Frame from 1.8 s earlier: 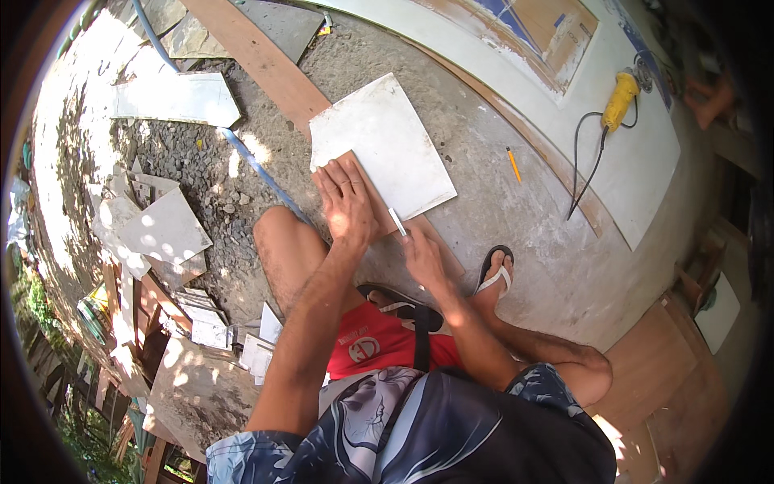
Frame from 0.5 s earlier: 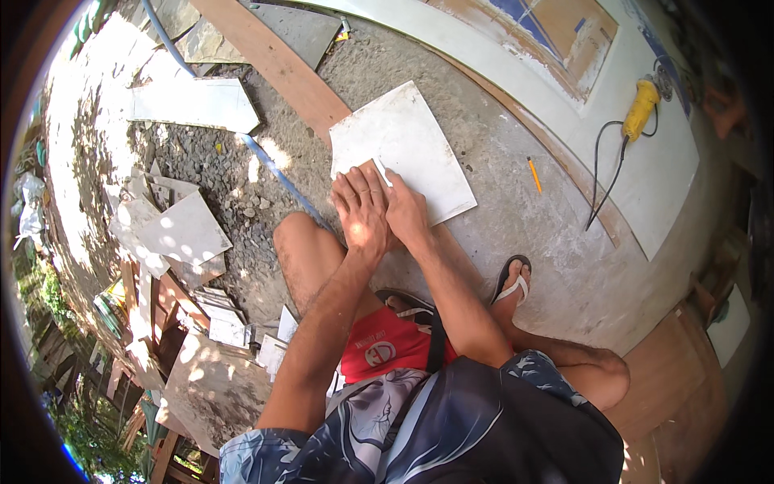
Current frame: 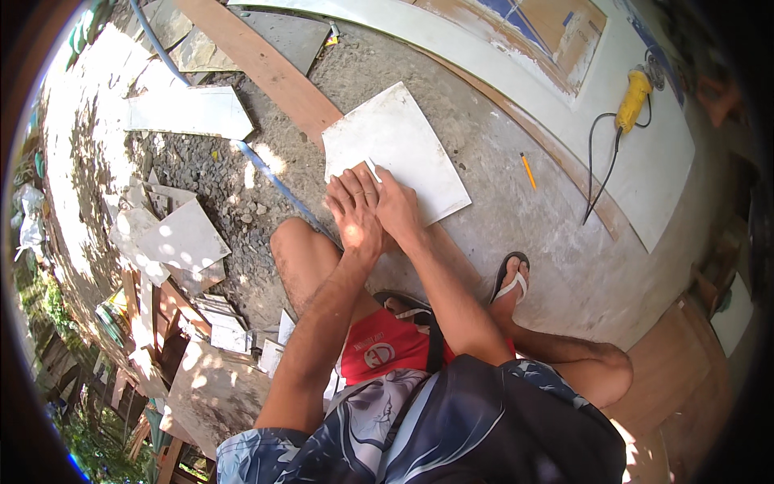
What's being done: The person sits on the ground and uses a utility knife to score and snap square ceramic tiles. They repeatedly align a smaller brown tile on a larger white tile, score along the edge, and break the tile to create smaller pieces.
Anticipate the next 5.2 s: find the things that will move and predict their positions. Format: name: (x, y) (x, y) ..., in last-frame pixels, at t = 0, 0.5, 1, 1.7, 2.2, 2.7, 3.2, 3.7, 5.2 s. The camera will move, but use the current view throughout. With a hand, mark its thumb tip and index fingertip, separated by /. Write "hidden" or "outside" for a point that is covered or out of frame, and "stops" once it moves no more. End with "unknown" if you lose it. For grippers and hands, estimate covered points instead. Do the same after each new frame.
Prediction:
utility knife: (375, 172) (443, 267) (418, 241) (417, 234) (418, 243) (372, 169) (439, 270) (477, 216) (471, 121)
small brown rectangular tile: (373, 208) (379, 210) (380, 210) (381, 208) (379, 208) (376, 218) (379, 209) (380, 207) (430, 122)
left hand: (386, 214)/(360, 174) (379, 231)/(356, 175) (383, 228)/(357, 173) (387, 228)/(359, 173) (381, 227)/(355, 170) (374, 205)/(359, 171) (380, 228)/(355, 171) (394, 233)/(354, 166) (368, 226)/(344, 224)
right hand: (381, 190)/(380, 173) (443, 278)/(439, 261) (423, 254)/(420, 236) (423, 247)/(419, 228) (424, 257)/(422, 239) (372, 182)/(374, 170) (443, 278)/(442, 260) (472, 233)/(479, 233) (461, 141)/(460, 121)

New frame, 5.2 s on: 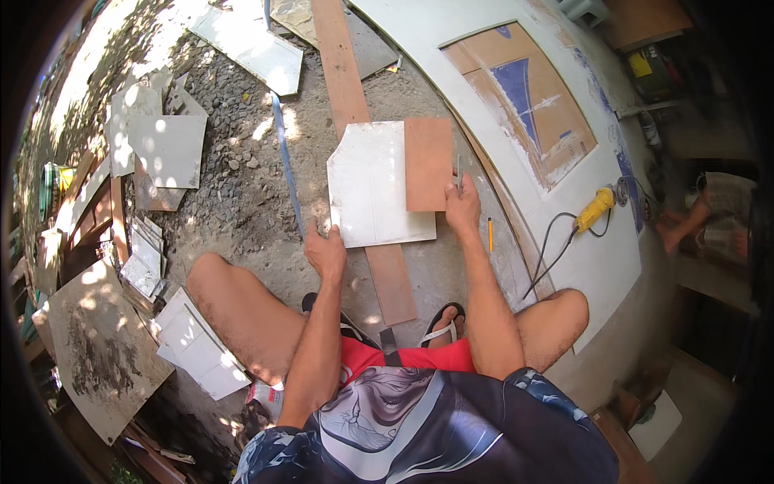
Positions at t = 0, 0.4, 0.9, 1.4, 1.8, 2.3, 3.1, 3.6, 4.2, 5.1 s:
utility knife: (460, 175) (433, 214) (436, 221) (410, 215) (402, 219) (391, 221) stops
small brown rectangular tile: (428, 163) (400, 198) (400, 198) (377, 196) stops
large white tile with cut corner: (381, 184) (379, 184) (379, 183) (356, 183) stops
left hand: (335, 226)/(313, 217) (336, 216)/(312, 204) (331, 212)/(327, 209) (315, 211)/(307, 209) (358, 228)/(361, 189) (356, 235)/(361, 201) (351, 231)/(357, 197) stops
right hand: (446, 188)/(451, 174) (427, 220)/(430, 206) (423, 228)/(427, 217) (394, 232)/(416, 208) (398, 241)/(407, 205) (403, 233)/(403, 205) stops

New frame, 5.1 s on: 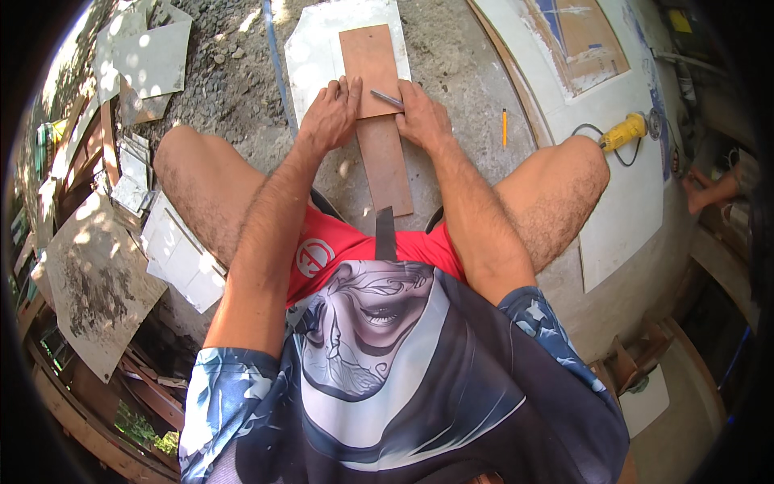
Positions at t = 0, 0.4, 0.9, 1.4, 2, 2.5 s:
utility knife: (388, 100) (387, 101) (387, 101) (388, 101) (390, 101) (396, 78)
left hand: (343, 111)/(351, 77) (345, 109)/(351, 76) (344, 112)/(351, 75) (339, 121)/(353, 76) (344, 125)/(353, 77) (357, 127)/(354, 78)
right hand: (402, 115)/(402, 90) (399, 114)/(403, 92) (399, 114)/(403, 93) (400, 113)/(403, 92) (404, 112)/(403, 88) (394, 91)/(405, 73)

